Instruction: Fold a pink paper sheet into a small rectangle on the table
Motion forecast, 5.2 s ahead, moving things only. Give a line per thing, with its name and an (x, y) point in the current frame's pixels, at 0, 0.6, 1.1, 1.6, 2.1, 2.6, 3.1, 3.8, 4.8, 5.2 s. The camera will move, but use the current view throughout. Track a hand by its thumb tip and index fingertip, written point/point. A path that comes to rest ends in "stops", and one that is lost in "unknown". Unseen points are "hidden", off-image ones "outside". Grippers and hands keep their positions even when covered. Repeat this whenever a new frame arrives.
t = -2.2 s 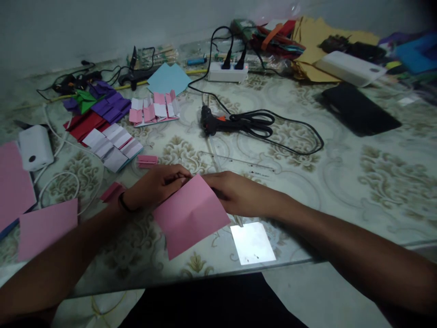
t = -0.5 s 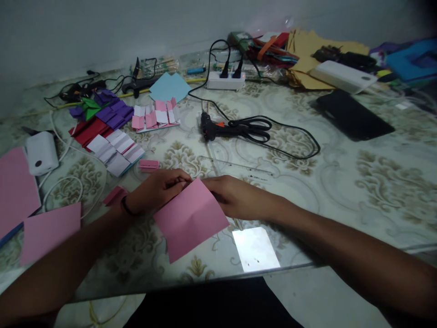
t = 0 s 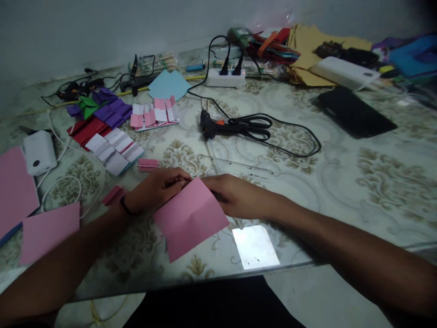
left hand: (185, 183)/(191, 183) (185, 183)/(192, 183) (185, 182)/(192, 182) (186, 183)/(192, 183) (186, 182)/(192, 183) (185, 183)/(192, 183) (185, 183)/(192, 184) (186, 183)/(192, 183) (170, 168)/(174, 168) (172, 170)/(174, 170)
right hand: (203, 201)/(200, 206) (203, 201)/(199, 206) (203, 201)/(199, 206) (204, 201)/(199, 206) (202, 202)/(199, 206) (204, 201)/(198, 206) (203, 202)/(197, 206) (205, 201)/(197, 207) (211, 189)/(207, 188) (207, 189)/(202, 188)

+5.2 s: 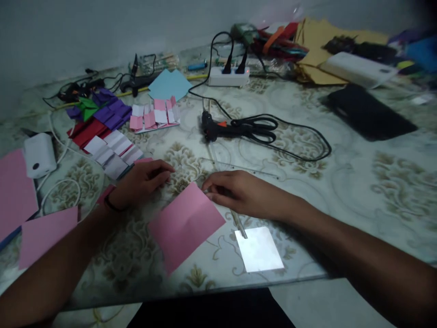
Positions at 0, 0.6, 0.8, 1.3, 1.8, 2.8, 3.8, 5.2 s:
pink paper sheet: (186, 225) (185, 226) (185, 226) (185, 226) (184, 226) (181, 240) (175, 242) (173, 237)
black hot glue gun: (215, 128) (215, 128) (215, 128) (215, 128) (215, 128) (215, 128) (215, 128) (214, 119)
right hand: (208, 195)/(202, 193) (206, 195)/(202, 194) (207, 195)/(202, 194) (207, 195)/(202, 194) (207, 195)/(202, 194) (201, 222)/(200, 211) (188, 190)/(191, 195) (192, 216)/(184, 209)

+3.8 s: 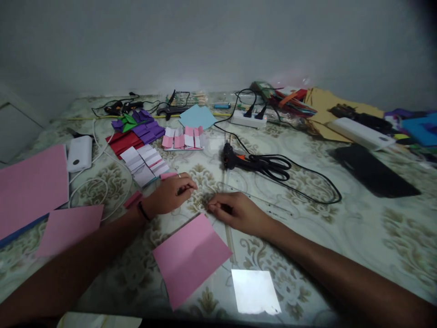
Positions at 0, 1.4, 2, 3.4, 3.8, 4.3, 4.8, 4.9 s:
pink paper sheet: (191, 258) (190, 252) (192, 230) (192, 201) (191, 224) (192, 221) stops
small folded pink paper piece: (132, 200) (132, 200) (132, 200) (132, 200) (132, 200) (132, 200) (135, 191) (138, 182)
black hot glue gun: (234, 159) (239, 150) (240, 147) stops
left hand: (192, 189)/(197, 192) (193, 188)/(197, 191) (195, 184)/(197, 192) (193, 185)/(193, 188) (196, 189)/(198, 194) (141, 187)/(133, 187) (138, 190)/(136, 190) (138, 182)/(136, 183)
right hand: (210, 209)/(210, 214) (211, 234)/(204, 226) (215, 216)/(214, 216) (216, 200)/(221, 207) (212, 209)/(224, 215) stops

